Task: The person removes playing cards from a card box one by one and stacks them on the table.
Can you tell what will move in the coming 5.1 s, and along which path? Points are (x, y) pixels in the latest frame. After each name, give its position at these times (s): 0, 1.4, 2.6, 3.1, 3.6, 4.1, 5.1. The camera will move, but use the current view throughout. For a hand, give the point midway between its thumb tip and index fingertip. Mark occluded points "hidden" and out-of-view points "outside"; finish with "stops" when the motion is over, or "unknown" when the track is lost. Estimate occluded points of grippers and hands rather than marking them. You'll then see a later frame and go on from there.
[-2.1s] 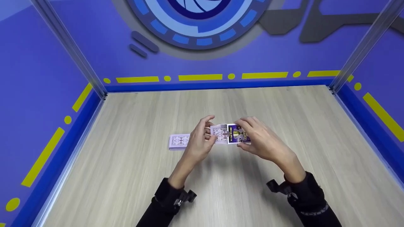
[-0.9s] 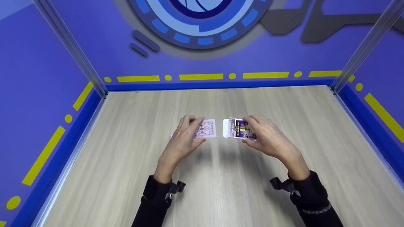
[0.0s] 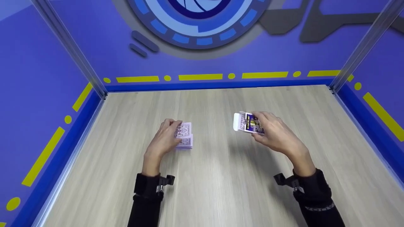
purple card box: (253, 124) (251, 126) (246, 128) (236, 136) (237, 136) (239, 134) (241, 132)
pink-backed playing card: (180, 130) (181, 139) stops
left hand: (183, 132) (186, 143) (218, 132) (221, 137) (221, 135) (218, 132) (219, 137)
right hand: (255, 127) (253, 129) (248, 132) (237, 139) (238, 139) (239, 137) (241, 136)

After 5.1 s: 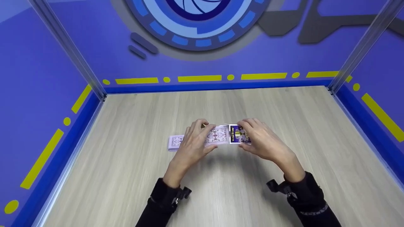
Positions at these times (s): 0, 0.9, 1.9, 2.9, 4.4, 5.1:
purple card box: (241, 134) (256, 124) (256, 124) (254, 125) (252, 125) (238, 132)
pink-backed playing card: (215, 134) (184, 127) (180, 139) (180, 141) hidden (180, 141)
left hand: (218, 139) (186, 130) (181, 141) (182, 142) (200, 128) (223, 136)
right hand: (240, 137) (257, 129) (257, 129) (255, 129) (253, 130) (238, 135)

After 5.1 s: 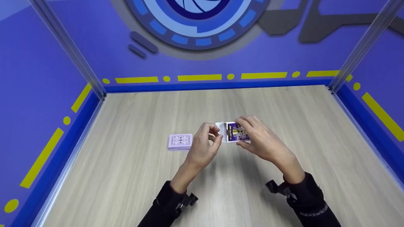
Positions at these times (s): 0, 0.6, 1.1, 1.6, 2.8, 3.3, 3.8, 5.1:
pink-backed playing card: hidden (220, 136) (220, 135) (218, 134) (203, 131) (183, 128) (180, 135) (180, 139)
left hand: (222, 136) (222, 138) (220, 134) (220, 135) (203, 133) (186, 130) (180, 135) (181, 142)

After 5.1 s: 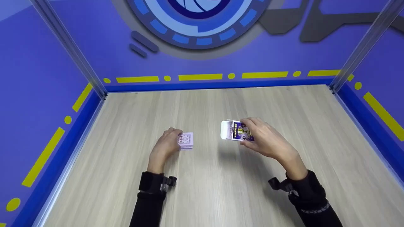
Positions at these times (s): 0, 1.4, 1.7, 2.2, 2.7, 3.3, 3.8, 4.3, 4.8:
pink-backed playing card: hidden hidden (222, 134) (221, 135) (221, 132) (216, 132) (210, 132) (189, 126) (182, 134)
left hand: (182, 142) (222, 137) (223, 137) (222, 134) (218, 129) (214, 134) (213, 135) (191, 130) (184, 136)

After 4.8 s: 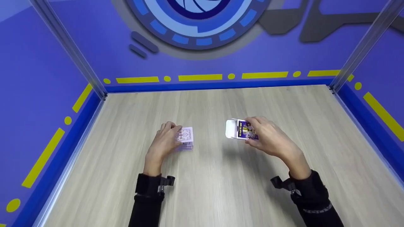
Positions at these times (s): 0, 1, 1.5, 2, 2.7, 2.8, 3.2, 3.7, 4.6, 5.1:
purple card box: (247, 130) (246, 130) (246, 130) (246, 130) (246, 130) (246, 130) (244, 131) (239, 134) (236, 137) (240, 133)
left hand: (184, 137) (183, 142) (193, 137) (198, 141) (197, 142) (197, 142) (198, 134) (224, 138) (222, 137) (215, 134)
right hand: (248, 133) (247, 134) (246, 135) (246, 135) (246, 135) (246, 135) (244, 135) (238, 137) (236, 140) (239, 137)

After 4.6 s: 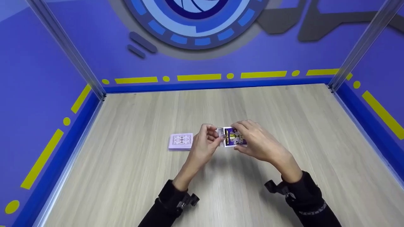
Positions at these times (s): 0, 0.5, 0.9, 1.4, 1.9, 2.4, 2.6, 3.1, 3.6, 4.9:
purple card box: (235, 137) (239, 132) (240, 133) (242, 131) (247, 128) (246, 129) (246, 131) (246, 130) (246, 130) (250, 130)
pink-backed playing card: (220, 136) (217, 134) (216, 135) (200, 129) (185, 131) (181, 137) (182, 138) stops
left hand: (221, 137) (214, 133) (219, 140) (201, 131) (187, 133) (183, 140) (184, 141) (184, 143) (184, 144) (182, 135)
right hand: (235, 139) (239, 136) (238, 137) (242, 134) (247, 131) (246, 133) (247, 134) (246, 135) (246, 135) (251, 134)

